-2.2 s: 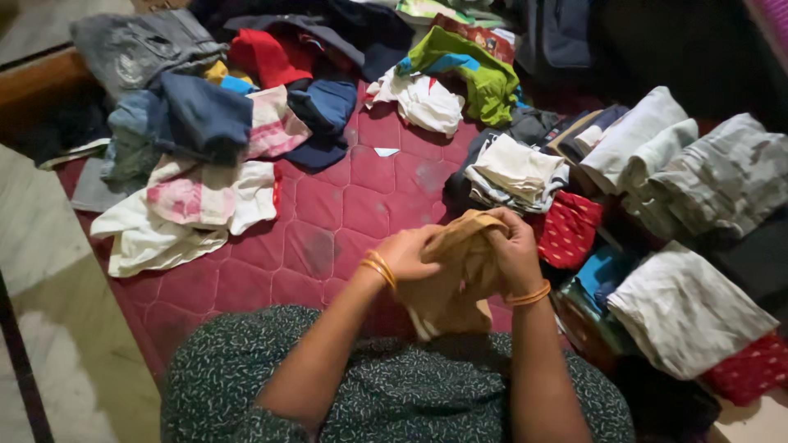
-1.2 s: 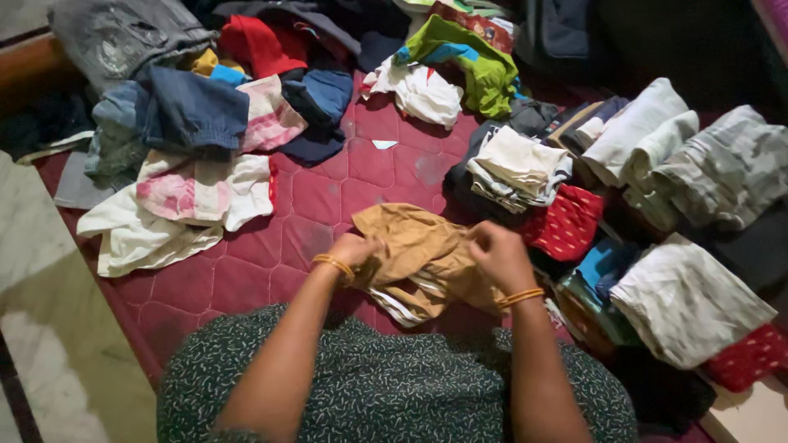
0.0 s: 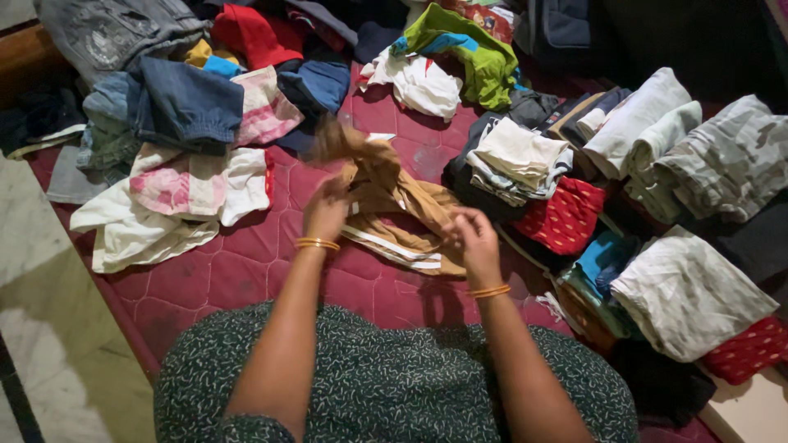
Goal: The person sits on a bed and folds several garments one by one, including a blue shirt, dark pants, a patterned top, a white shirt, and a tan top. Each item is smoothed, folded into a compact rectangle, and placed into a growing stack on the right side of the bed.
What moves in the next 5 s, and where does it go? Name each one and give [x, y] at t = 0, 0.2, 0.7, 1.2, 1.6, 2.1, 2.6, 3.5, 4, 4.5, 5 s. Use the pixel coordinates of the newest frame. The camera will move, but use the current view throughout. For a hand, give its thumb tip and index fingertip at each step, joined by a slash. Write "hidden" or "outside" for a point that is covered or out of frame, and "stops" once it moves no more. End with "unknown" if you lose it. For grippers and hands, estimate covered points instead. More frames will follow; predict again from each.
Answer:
tan long-sleeved top with white stripes: [396, 207] [395, 199] [392, 200] [390, 207] [381, 213] [408, 242] [403, 237] [410, 236] [360, 221] [396, 187] [351, 280]
left hand: [346, 193]/[343, 187] [364, 241]/[351, 204] [362, 209]/[375, 188] [381, 210]/[387, 203] [334, 179]/[348, 169] [355, 202]/[329, 185] [347, 197]/[330, 189] [335, 180]/[344, 179] [230, 240]/[232, 182] [271, 196]/[294, 191] [224, 235]/[242, 236]
right hand: [459, 215]/[452, 211] [419, 286]/[413, 273] [410, 277]/[405, 279] [396, 296]/[390, 282] [443, 266]/[445, 267] [491, 238]/[482, 234] [464, 250]/[486, 256] [494, 228]/[501, 196] [591, 239]/[601, 229] [574, 213]/[572, 208] [608, 285]/[598, 278]

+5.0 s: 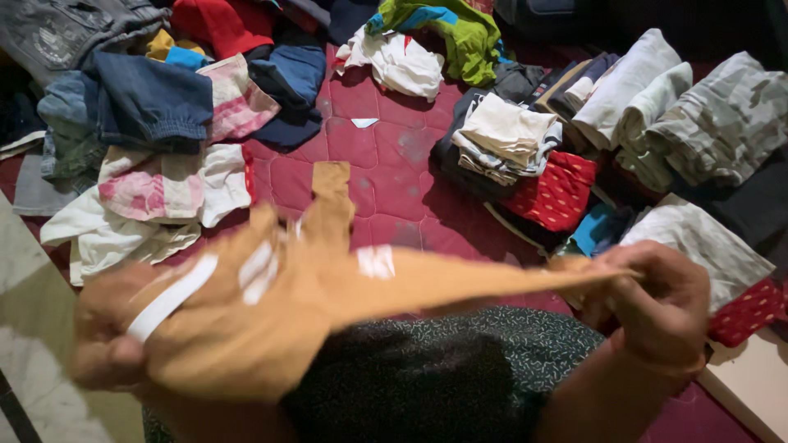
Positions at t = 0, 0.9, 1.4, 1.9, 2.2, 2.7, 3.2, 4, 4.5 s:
tan long-sleeved top with white stripes: [339, 289] [364, 218] [366, 249] [378, 250] [375, 248] [377, 234] [375, 234] stops
left hand: [197, 249]/[219, 247] [273, 244]/[260, 268] [307, 225]/[275, 217] [359, 235]/[352, 231] [333, 260]/[332, 247] [292, 187]/[289, 175] [303, 164]/[293, 166] [318, 210]/[286, 182] [302, 195]/[275, 187]
right hand: [613, 276]/[602, 269] [462, 263]/[463, 257] [438, 289]/[439, 280] [468, 240]/[473, 224] [438, 287]/[439, 272] [461, 229]/[470, 220] [458, 218]/[468, 210] [459, 214]/[468, 209] [453, 225]/[474, 229]

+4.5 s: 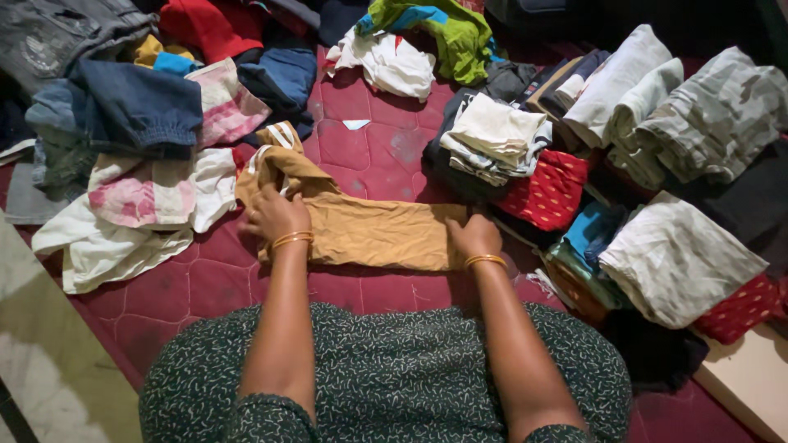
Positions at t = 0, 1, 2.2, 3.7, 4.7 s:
tan long-sleeved top with white stripes: [367, 231] [416, 295] [389, 273] [380, 280] [416, 289]
left hand: [299, 196]/[273, 189] [266, 254]/[289, 253] [329, 269]/[311, 273] [345, 223]/[326, 220] [391, 254]/[375, 257]
right hand: [450, 224]/[471, 228] [611, 285]/[595, 264] [508, 286]/[500, 279] [380, 167]/[395, 132] [376, 162]/[381, 148]

